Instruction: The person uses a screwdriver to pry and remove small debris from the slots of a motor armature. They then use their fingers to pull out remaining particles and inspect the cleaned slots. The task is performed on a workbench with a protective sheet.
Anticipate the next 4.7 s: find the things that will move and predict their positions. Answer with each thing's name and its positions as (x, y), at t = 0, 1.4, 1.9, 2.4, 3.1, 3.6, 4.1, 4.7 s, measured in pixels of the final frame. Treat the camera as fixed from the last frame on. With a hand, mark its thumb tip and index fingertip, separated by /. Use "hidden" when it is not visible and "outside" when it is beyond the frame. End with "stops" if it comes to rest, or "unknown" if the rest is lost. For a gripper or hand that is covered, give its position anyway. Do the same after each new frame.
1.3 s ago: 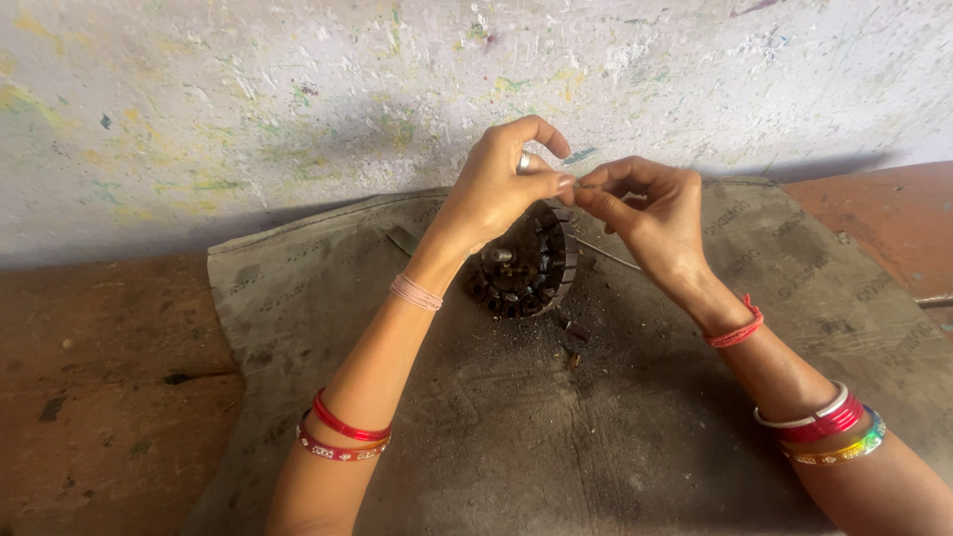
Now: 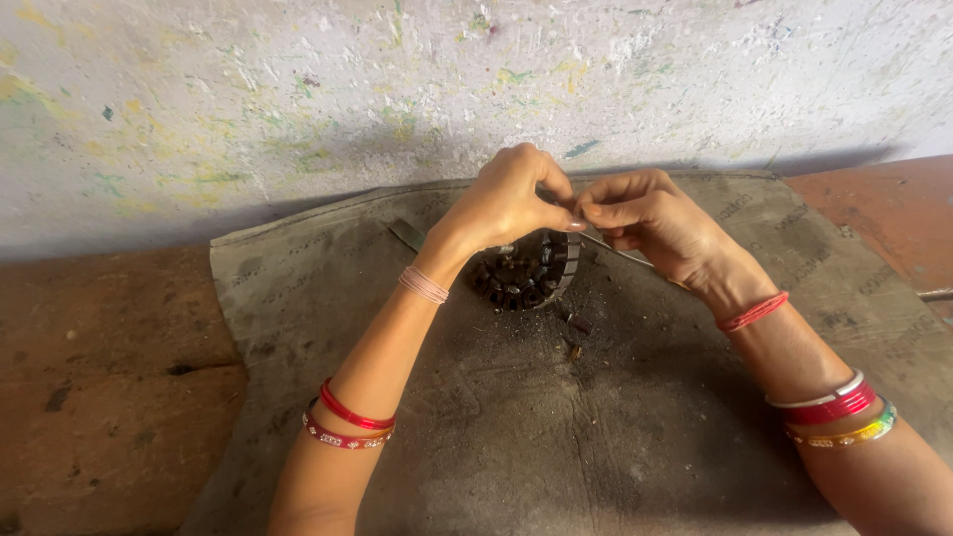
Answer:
thin wire strand: (582, 217) (571, 200) (585, 208) (580, 208) (576, 216) (582, 204) (577, 215) (580, 222)
left hand: (577, 230)/(572, 213) (563, 196)/(555, 199) (577, 206)/(576, 205) (573, 213)/(572, 205) (557, 291)/(557, 197) (550, 272)/(568, 202) (545, 273)/(564, 198) (565, 286)/(561, 193)

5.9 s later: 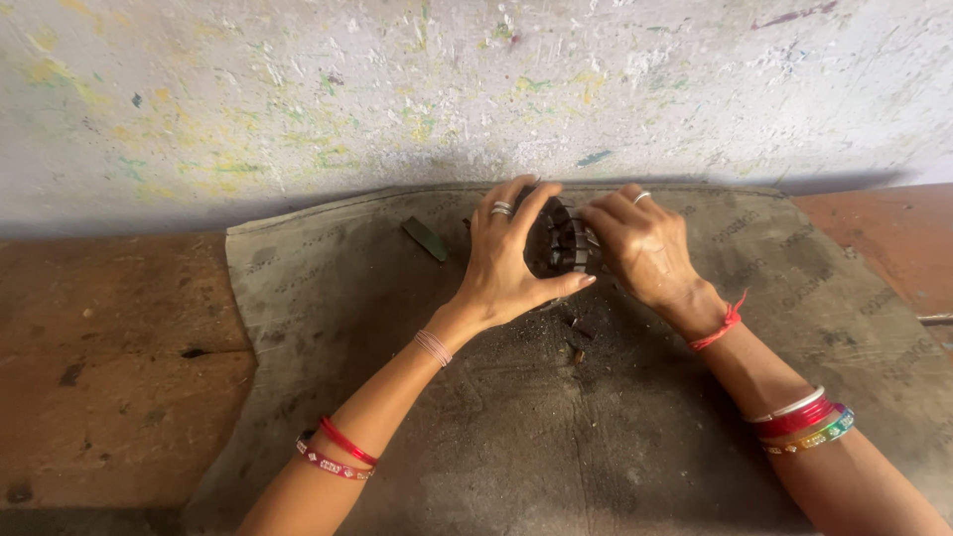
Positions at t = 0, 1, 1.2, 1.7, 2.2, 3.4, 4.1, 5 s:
round black slotted motor armature: (549, 246) (542, 245) (545, 239) (543, 232) (536, 231) (539, 242) (531, 230) (536, 232)
left hand: (587, 288)/(556, 195) (577, 293)/(554, 188) (579, 289)/(548, 183) (573, 292)/(543, 179) (570, 279)/(533, 178) (577, 297)/(542, 187) (567, 277)/(530, 178) (571, 283)/(535, 180)
right hand: (592, 229)/(583, 209) (575, 242)/(562, 231) (582, 208)/(575, 208) (582, 208)/(579, 209) (599, 190)/(593, 195) (581, 204)/(580, 198) (586, 207)/(580, 192) (615, 202)/(601, 201)

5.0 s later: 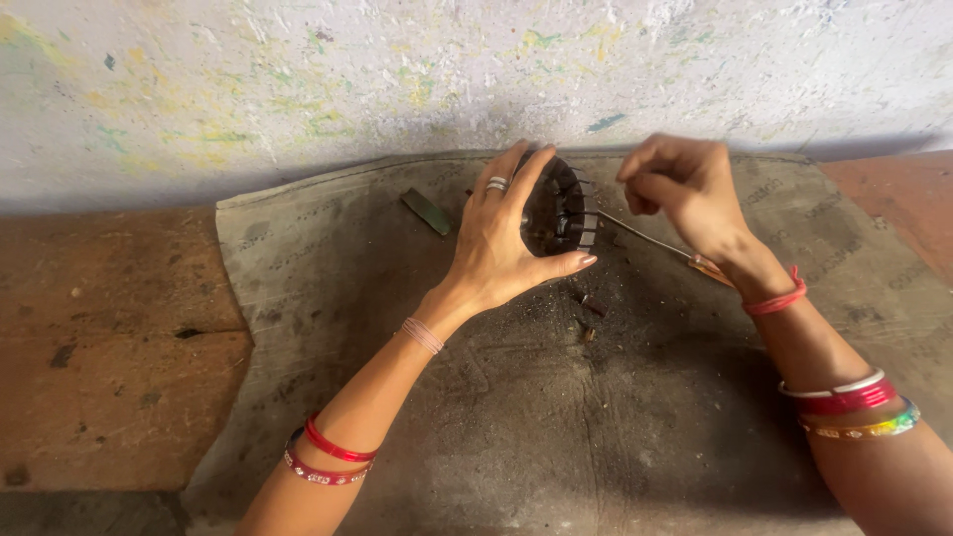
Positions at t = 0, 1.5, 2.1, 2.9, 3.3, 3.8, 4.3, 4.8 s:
round black slotted motor armature: (551, 210) (551, 247) stops
thin wire strand: hidden hidden (632, 149) (610, 154) (615, 163) (610, 149) stops
left hand: (587, 266)/(548, 151) (607, 139)/(607, 121) (605, 138)/(609, 139) (597, 147)/(600, 154) (606, 163)/(608, 141) (609, 136)/(596, 124) (612, 145)/(607, 139) (614, 176)/(599, 168)
right hand: (637, 175)/(622, 175) (656, 133)/(631, 99) (657, 151)/(682, 97) (620, 161)/(630, 150) (630, 157)/(617, 152) (610, 168)/(610, 133) (612, 163)/(616, 140) (644, 144)/(637, 146)

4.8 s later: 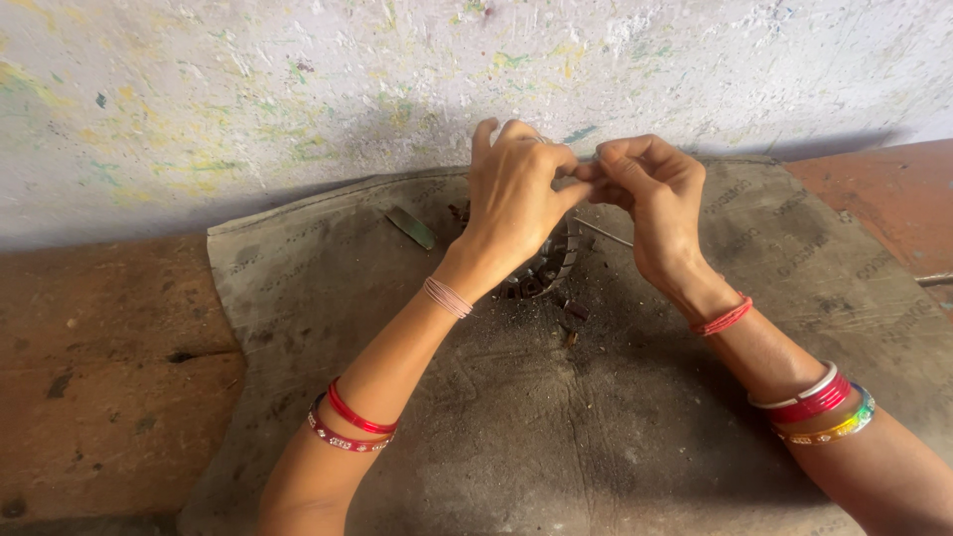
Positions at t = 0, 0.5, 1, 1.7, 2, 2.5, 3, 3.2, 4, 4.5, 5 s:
round black slotted motor armature: (530, 253) (530, 253) (530, 253) (530, 253) (530, 253) (518, 246) stops
thin wire strand: (578, 163) (577, 165) (574, 170) (574, 166) (574, 163) (575, 187) hidden hidden hidden hidden (571, 192)
left hand: (586, 185)/(572, 178) (568, 171)/(570, 176) (570, 174)/(575, 170) (568, 172)/(556, 160) (562, 161)/(572, 130) (566, 270)/(557, 177) (561, 257)/(555, 173) (558, 255)/(550, 170) (571, 245)/(561, 177) (571, 218)/(573, 202) (556, 202)/(544, 203)
right hand: (610, 154)/(604, 156) (590, 166)/(588, 163) (582, 171)/(591, 166) (563, 199)/(564, 165) (589, 162)/(587, 159) (599, 160)/(596, 162) (606, 152)/(603, 158) (600, 171)/(596, 174) (629, 179)/(602, 167) (612, 155)/(610, 153) (587, 181)/(580, 178)

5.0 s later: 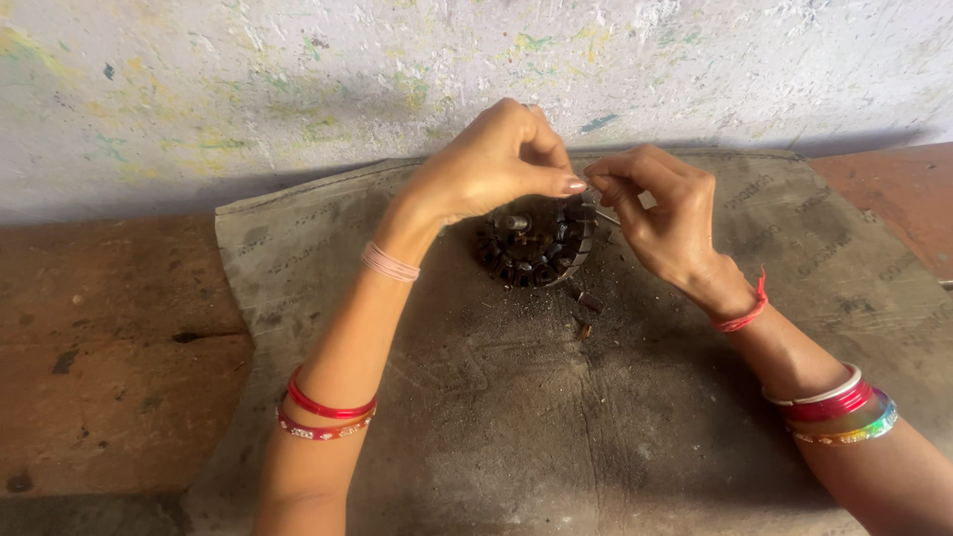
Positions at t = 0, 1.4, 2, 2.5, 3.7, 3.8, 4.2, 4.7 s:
thin wire strand: (588, 183) hidden (598, 187) hidden (612, 183) (610, 185) (581, 181) hidden
left hand: (573, 193)/(560, 194) (602, 200)/(595, 180) (587, 178)/(589, 181) (583, 165)/(586, 168) (577, 186)/(572, 189) (567, 194)/(557, 195) (560, 167)/(547, 193) (605, 152)/(611, 151)
right hand: (605, 172)/(598, 169) (600, 208)/(595, 222) (611, 197)/(615, 223) (646, 140)/(630, 162) (634, 143)/(624, 154) (626, 148)/(614, 160) (607, 170)/(602, 173) (596, 200)/(589, 210)

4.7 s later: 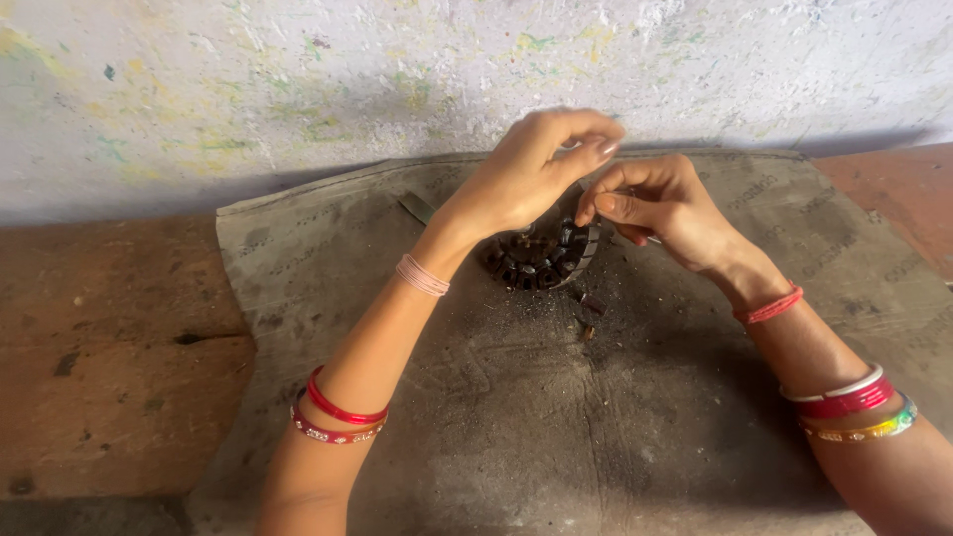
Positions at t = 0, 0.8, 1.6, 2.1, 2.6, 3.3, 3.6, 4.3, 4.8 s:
left hand: (611, 154)/(616, 152) (567, 144)/(592, 142) (556, 141)/(590, 143) (560, 141)/(588, 147) (564, 145)/(589, 152) (574, 161)/(586, 180) (565, 175)/(583, 183) (560, 165)/(582, 196) (556, 158)/(580, 182)
right hand: (601, 201)/(593, 211) (615, 200)/(608, 198) (615, 224)/(612, 230) (611, 189)/(605, 207) (601, 219)/(593, 228) (603, 174)/(599, 176) (608, 174)/(612, 166) (630, 164)/(628, 160) (615, 173)/(607, 180)

